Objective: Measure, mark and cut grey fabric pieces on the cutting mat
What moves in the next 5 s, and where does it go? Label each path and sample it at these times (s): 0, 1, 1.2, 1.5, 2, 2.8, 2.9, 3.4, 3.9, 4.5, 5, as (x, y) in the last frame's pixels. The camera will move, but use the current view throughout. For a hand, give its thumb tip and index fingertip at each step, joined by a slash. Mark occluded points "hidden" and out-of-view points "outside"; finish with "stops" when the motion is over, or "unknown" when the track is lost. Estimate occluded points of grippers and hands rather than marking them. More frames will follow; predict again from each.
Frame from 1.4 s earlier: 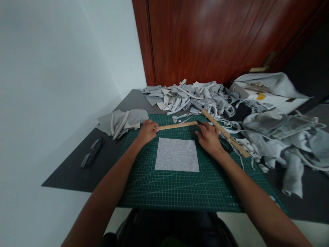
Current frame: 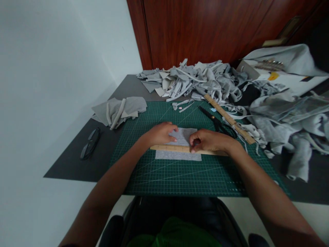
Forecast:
short wooden ruler: (189, 150) (191, 155) (190, 155) (188, 156) (189, 161) (190, 158) (193, 156) (194, 157) (193, 157) (192, 160) (192, 161)
left hand: (175, 141)/(177, 135) (165, 138)/(164, 130) (164, 138)/(162, 133) (164, 138)/(161, 131) (177, 135)/(176, 130) (171, 141)/(172, 135) (171, 140)/(172, 135) (172, 141)/(173, 133) (171, 142)/(173, 134) stops
right hand: (192, 153)/(194, 150) (195, 159)/(195, 156) (196, 159)/(196, 157) (192, 160)/(197, 158) (193, 169)/(196, 160) (190, 159)/(197, 158) (192, 157)/(199, 156) (190, 158)/(194, 157) (185, 162)/(188, 160) (185, 165)/(187, 163) (185, 165)/(188, 163)

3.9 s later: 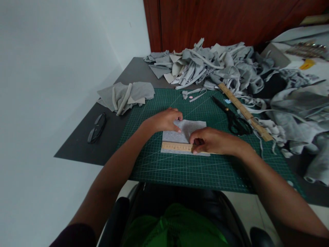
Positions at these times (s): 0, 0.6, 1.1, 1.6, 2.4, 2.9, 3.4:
left hand: (178, 132)/(180, 123) (178, 133)/(180, 123) (178, 133)/(180, 123) (176, 130)/(178, 121) (180, 129)/(182, 121) (191, 144)/(189, 140) (206, 155)/(201, 141)
right hand: (193, 153)/(196, 151) (193, 156)/(195, 154) (193, 156)/(196, 154) (193, 155)/(196, 154) (192, 156)/(196, 153) (193, 135)/(195, 141) (193, 133)/(196, 136)

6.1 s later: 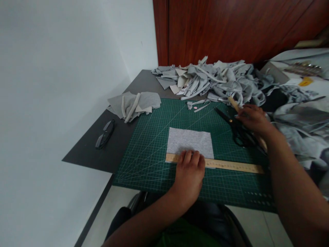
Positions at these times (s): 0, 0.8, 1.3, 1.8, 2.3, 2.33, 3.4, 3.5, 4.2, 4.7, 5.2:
small light blue tailor's chalk: hidden (205, 124) (203, 132) hidden hidden hidden hidden hidden hidden hidden hidden
left hand: (197, 169)/(203, 158) (198, 165)/(202, 156) (202, 167)/(204, 156) (203, 167)/(203, 160) (203, 168)/(202, 160) (203, 168)/(202, 160) (200, 168)/(200, 161) (200, 169)/(200, 161) (202, 166)/(199, 161) stops

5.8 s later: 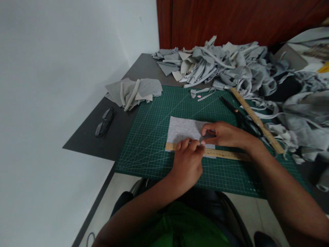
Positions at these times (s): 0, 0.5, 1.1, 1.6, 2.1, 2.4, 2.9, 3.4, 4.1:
small light blue tailor's chalk: (202, 140) (200, 140) (200, 141) (201, 141) (201, 140) hidden hidden hidden (215, 126)
left hand: (199, 155)/(205, 149) (199, 153)/(204, 149) (197, 155)/(205, 152) (199, 157)/(204, 151) (203, 155)/(200, 144) (204, 156)/(189, 132) (202, 156)/(188, 131) (204, 159)/(199, 133) (197, 154)/(200, 154)
right hand: (201, 142)/(204, 140) (201, 142)/(203, 141) (201, 142)/(204, 141) (200, 143)/(203, 141) (201, 144)/(202, 142) (199, 144)/(203, 142) (214, 115)/(216, 120) (214, 118)/(214, 121) (209, 132)/(209, 132)

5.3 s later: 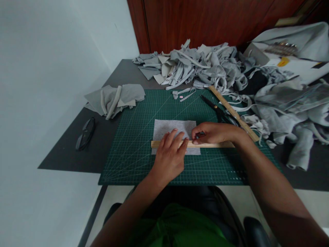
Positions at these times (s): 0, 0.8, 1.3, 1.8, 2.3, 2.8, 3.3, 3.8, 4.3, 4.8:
short wooden ruler: (192, 144) (193, 150) (194, 152) (194, 153) (194, 154) (194, 154) (195, 154) (194, 154) (193, 152) (193, 151)
left hand: (184, 150)/(190, 140) (185, 153)/(185, 151) (186, 156)/(186, 152) (186, 156)/(186, 154) (188, 158)/(187, 151) (185, 156)/(185, 153) (187, 156)/(185, 155) (187, 157)/(185, 155) (185, 155)/(185, 153) (187, 152)/(187, 151)

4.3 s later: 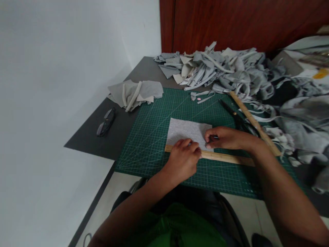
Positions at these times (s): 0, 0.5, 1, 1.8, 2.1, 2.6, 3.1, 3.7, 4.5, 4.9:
small light blue tailor's chalk: (207, 144) (209, 143) (209, 140) (211, 138) (215, 137) (211, 139) (204, 147) stops
left hand: (198, 156)/(199, 155) (201, 154)/(201, 152) (201, 154)/(201, 152) (200, 148)/(205, 145) (206, 156)/(208, 148) (189, 145)/(193, 143) (189, 149)/(192, 150) (191, 151)/(192, 152) stops
right hand: (207, 148)/(212, 146) (209, 147)/(211, 145) (208, 144)/(211, 142) (207, 142)/(210, 142) (214, 142)/(211, 141) (205, 151)/(207, 146) (205, 153)/(204, 150) stops

